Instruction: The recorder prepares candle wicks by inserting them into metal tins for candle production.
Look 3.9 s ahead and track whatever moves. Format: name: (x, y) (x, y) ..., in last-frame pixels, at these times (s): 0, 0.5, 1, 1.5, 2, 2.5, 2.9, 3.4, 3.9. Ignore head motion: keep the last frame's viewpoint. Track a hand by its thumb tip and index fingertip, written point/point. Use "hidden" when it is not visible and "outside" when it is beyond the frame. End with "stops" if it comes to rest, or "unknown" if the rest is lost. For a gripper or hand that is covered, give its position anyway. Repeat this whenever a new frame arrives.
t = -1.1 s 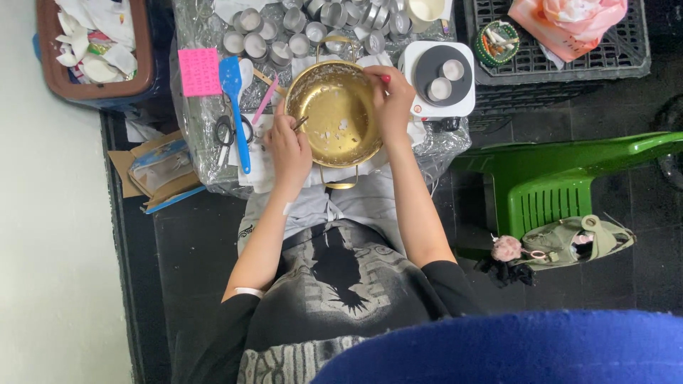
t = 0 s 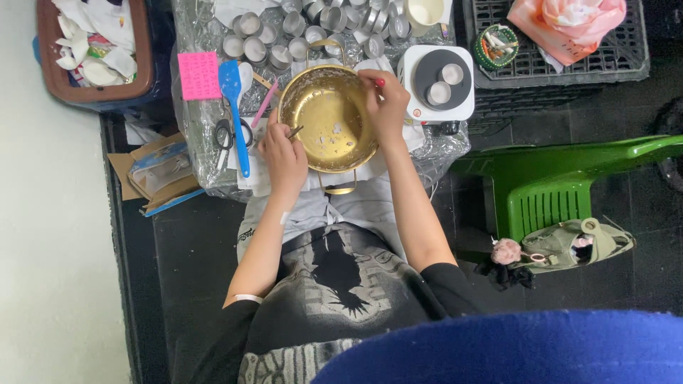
pink-handled tool: (379, 84) (376, 84) (376, 78) (382, 75) (362, 75) (369, 75) (366, 78) stops
left hand: (294, 142)/(289, 130) (293, 140)/(288, 126) (292, 137)/(281, 112) (292, 138)/(287, 124) (293, 139)/(288, 126) stops
right hand: (367, 78)/(362, 73) (368, 80)/(361, 76) (366, 76)/(362, 72) (367, 73)/(364, 70) (354, 73)/(348, 70) (358, 75)/(353, 67) (352, 75)/(346, 70) stops

